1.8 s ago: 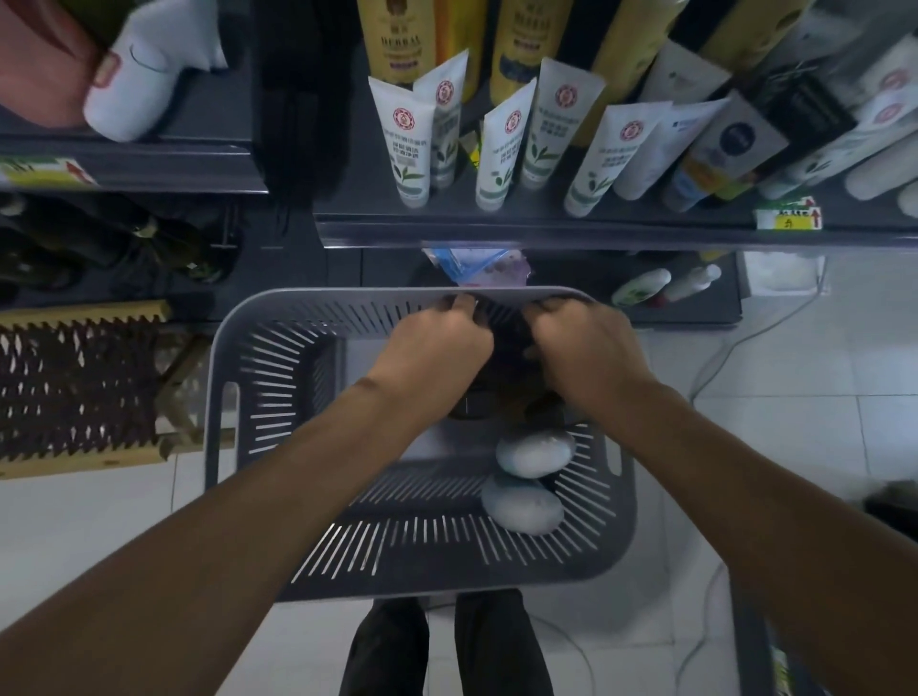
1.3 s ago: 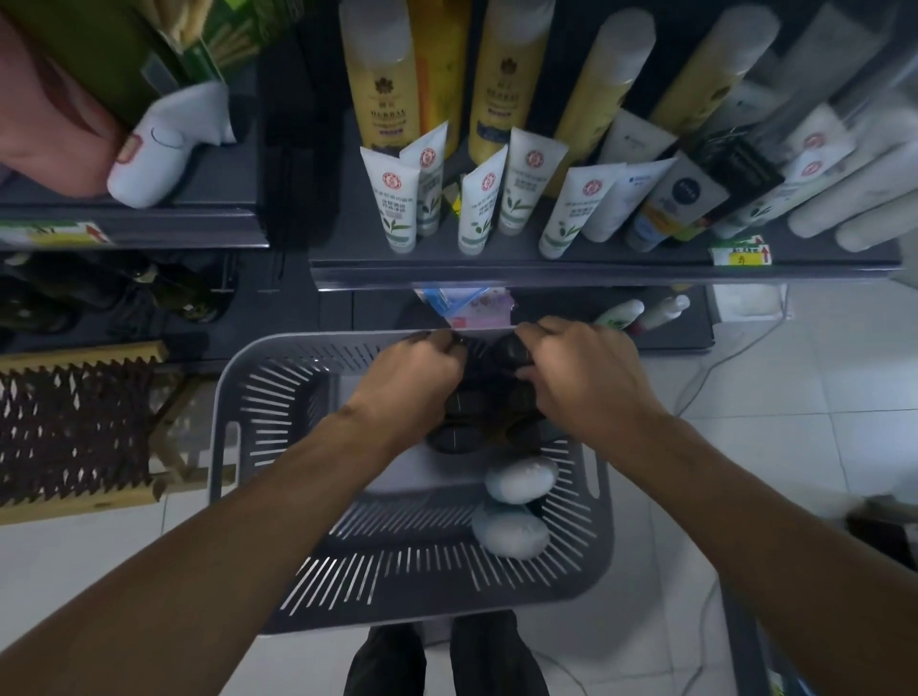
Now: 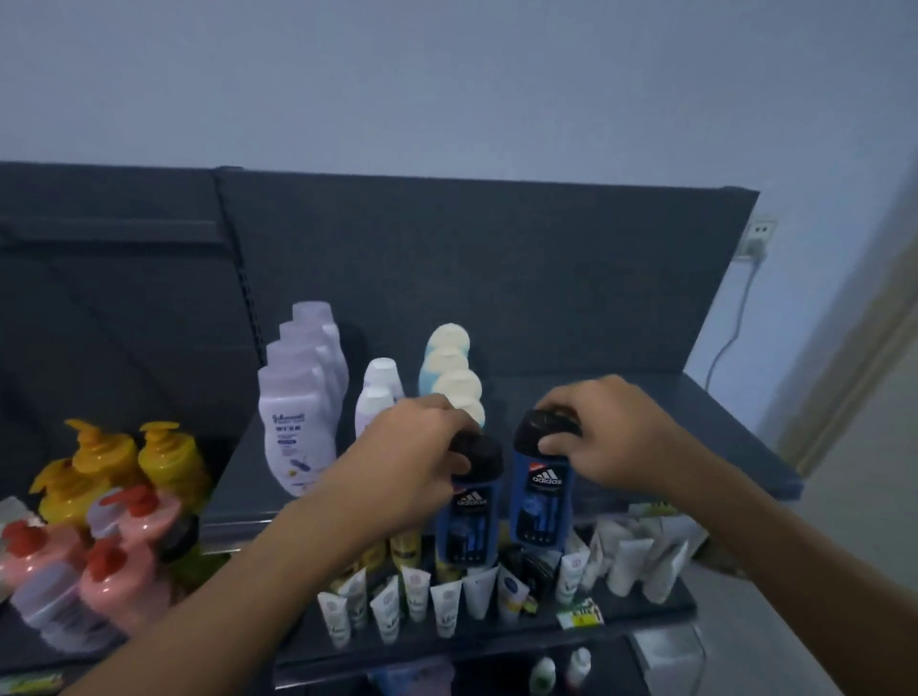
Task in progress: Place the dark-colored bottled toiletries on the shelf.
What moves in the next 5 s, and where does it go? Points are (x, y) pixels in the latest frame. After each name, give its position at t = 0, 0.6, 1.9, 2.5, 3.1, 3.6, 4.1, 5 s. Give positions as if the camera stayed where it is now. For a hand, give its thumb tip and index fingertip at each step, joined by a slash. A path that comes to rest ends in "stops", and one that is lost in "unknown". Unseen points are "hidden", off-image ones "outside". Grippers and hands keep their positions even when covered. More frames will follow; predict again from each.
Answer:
blue Adidas shower gel bottle: (541, 488) (557, 380) (516, 334) stops
blue Adidas shower gel bottle: (469, 505) (548, 405) (514, 371) (508, 364) stops
blue Adidas shower gel bottle: hidden hidden hidden hidden outside outside outside (418, 687)
left hand: (461, 452)/(479, 427) (541, 364)/(553, 347) (515, 340)/(518, 326) (459, 342)/(449, 323) (363, 614)/(365, 587) outside outside (344, 661)/(365, 616)
right hand: (540, 440)/(536, 421) (550, 349)/(544, 337) (516, 318)/(514, 297) (493, 334)/(497, 316) (415, 619)/(426, 586) outside outside (423, 676)/(436, 651)

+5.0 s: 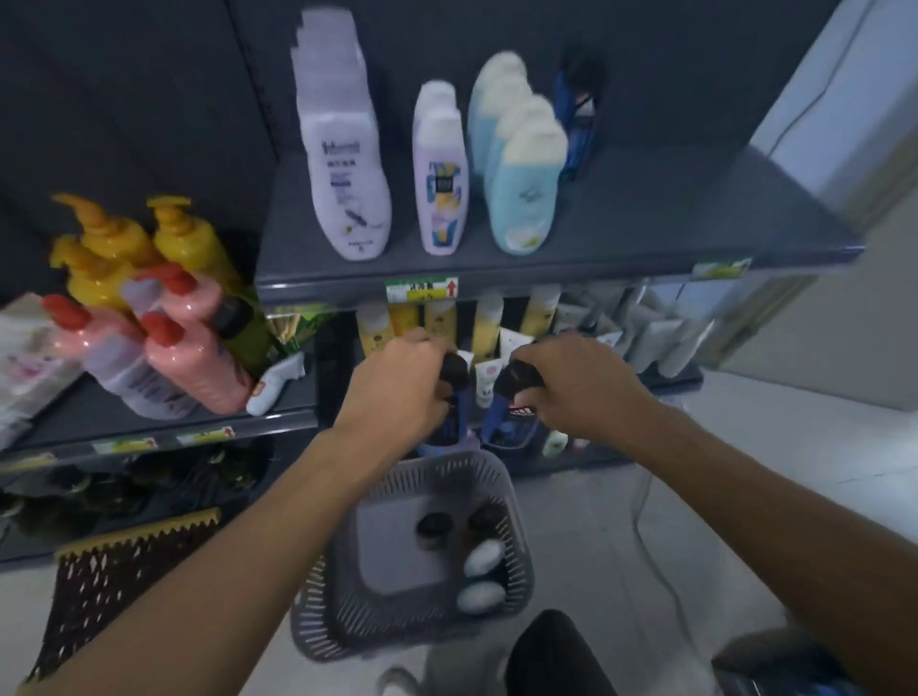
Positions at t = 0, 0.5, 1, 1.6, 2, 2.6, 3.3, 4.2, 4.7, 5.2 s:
blue Adidas shower gel bottle: (508, 406) (661, 255) (672, 153) (611, 105) (608, 104) (593, 128) stops
blue Adidas shower gel bottle: (450, 405) (575, 270) (654, 182) (639, 162) (620, 174) (607, 168) stops
amber Adidas shower gel bottle: (486, 519) (486, 519) hidden hidden hidden hidden hidden (478, 516) (474, 522) (478, 447)
amber Adidas shower gel bottle: (433, 530) (433, 530) hidden hidden hidden hidden hidden (445, 521) (443, 526) (444, 447)
left hand: (441, 386)/(454, 352) (576, 222)/(586, 183) (659, 130)/(666, 102) (651, 120)/(673, 85) (636, 123)/(653, 94) (662, 84)/(645, 54) (481, 161)/(472, 140) (445, 522)/(437, 501) (428, 536)/(430, 516) (430, 450)/(432, 413)
right hand: (516, 395)/(525, 377) (672, 218)/(680, 189) (679, 105)/(682, 82) (632, 96)/(624, 87) (625, 104)/(619, 86) (621, 68)/(619, 47) (549, 154)/(555, 119) (480, 512)/(478, 494) (493, 515)/(484, 507) (494, 442)/(489, 418)

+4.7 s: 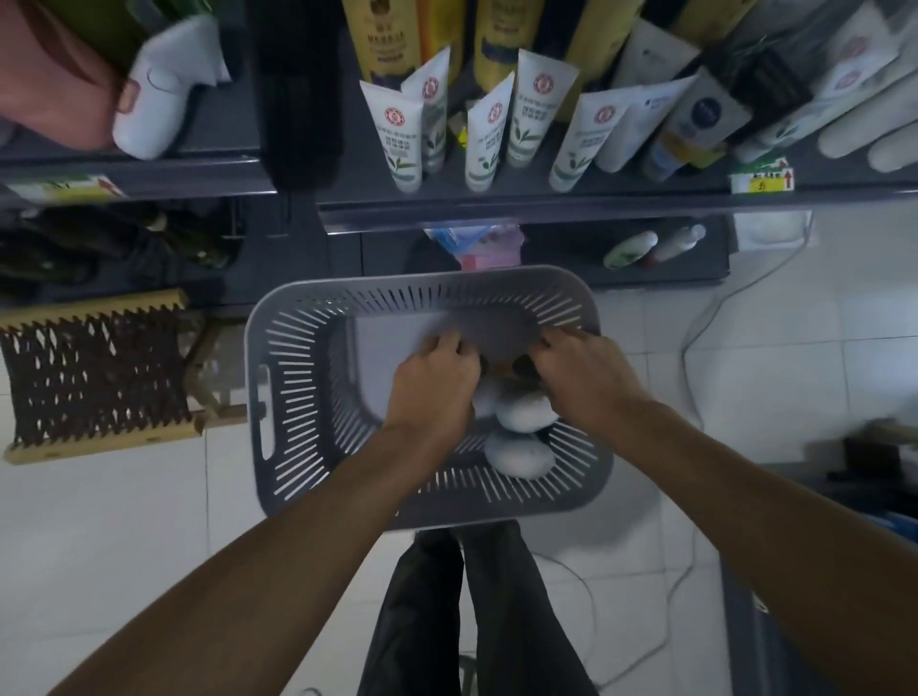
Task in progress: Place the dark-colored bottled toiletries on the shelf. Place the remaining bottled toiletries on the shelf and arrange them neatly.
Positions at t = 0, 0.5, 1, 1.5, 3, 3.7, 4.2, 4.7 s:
amber Adidas shower gel bottle: (522, 370) (592, 290) hidden hidden hidden hidden hidden hidden
amber Adidas shower gel bottle: (479, 373) (522, 287) hidden hidden hidden hidden hidden hidden
left hand: (458, 392)/(462, 363) (508, 307)/(525, 203) unknown
right hand: (560, 374)/(546, 358) (681, 305)/(675, 233) unknown

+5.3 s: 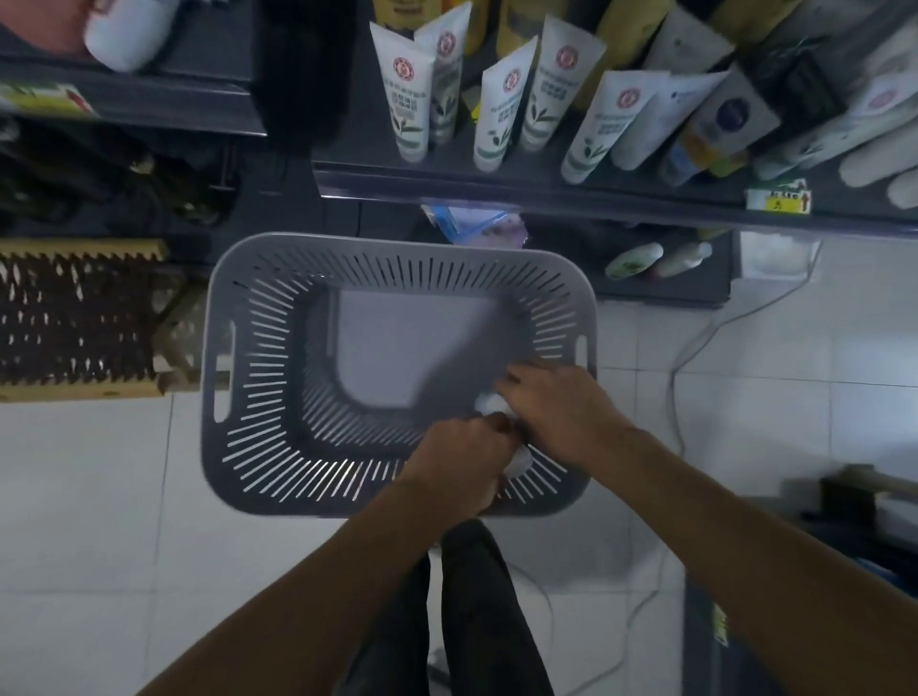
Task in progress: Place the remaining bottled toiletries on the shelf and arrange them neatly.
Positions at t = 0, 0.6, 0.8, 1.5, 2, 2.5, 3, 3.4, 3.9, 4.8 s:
pale blue bottle with white cap and green label: (496, 408) (490, 373) (497, 344) hidden hidden hidden hidden hidden hidden hidden
pale blue bottle with white cap and green label: (514, 458) (486, 439) (462, 420) hidden hidden hidden hidden hidden hidden hidden
left hand: (496, 471)/(518, 436) (458, 440)/(475, 420) (441, 425)/(458, 387) unknown
right hand: (542, 430)/(526, 409) (511, 382)/(503, 349) (515, 345)/(512, 306) unknown

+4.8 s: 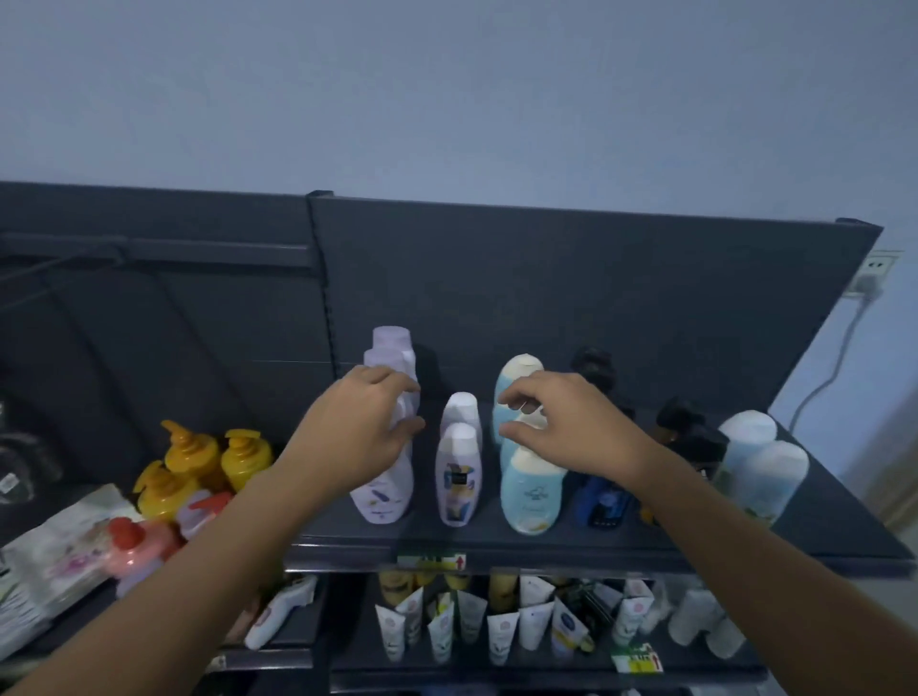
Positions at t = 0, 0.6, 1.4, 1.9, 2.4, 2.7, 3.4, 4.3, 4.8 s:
blue Adidas shower gel bottle: (597, 386) (597, 386) (597, 386) (597, 386) (597, 386) (588, 396) (583, 402) (587, 389) (587, 389)
left hand: (421, 419)/(414, 384) (386, 433)/(392, 391) (403, 420)/(401, 369) (471, 437)/(484, 410) (503, 422)/(498, 403) (529, 379)/(531, 360) (526, 390)/(531, 381) (543, 426)/(550, 408) (534, 416)/(546, 403)
right hand: (497, 422)/(498, 401) (455, 459)/(445, 426) (500, 455)/(505, 419) (542, 472)/(527, 433) (537, 461)/(529, 416) (593, 365)/(591, 348) (599, 392)/(594, 379) (605, 425)/(596, 401) (599, 423)/(599, 399)

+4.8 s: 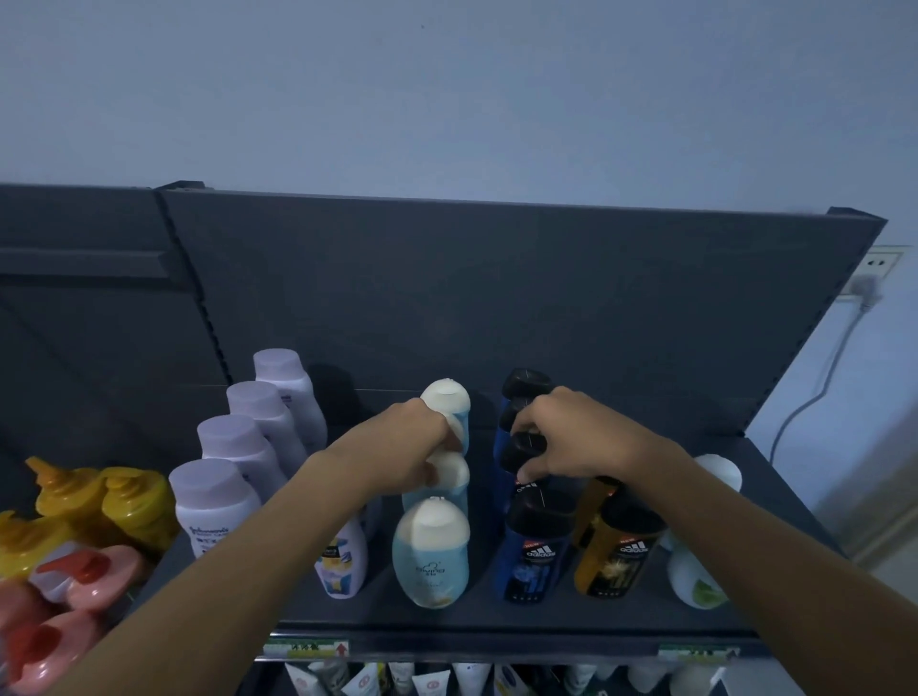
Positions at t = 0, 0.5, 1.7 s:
amber Adidas shower gel bottle: (620, 547) (620, 547) (649, 560)
pale blue bottle with white cap and green label: (699, 574) (699, 574) (736, 564)
left hand: (434, 469)/(455, 450) (547, 458)/(546, 448) (666, 516)/(658, 473)
right hand: (515, 479)/(521, 444) (618, 499)/(627, 471) (744, 556)/(714, 506)

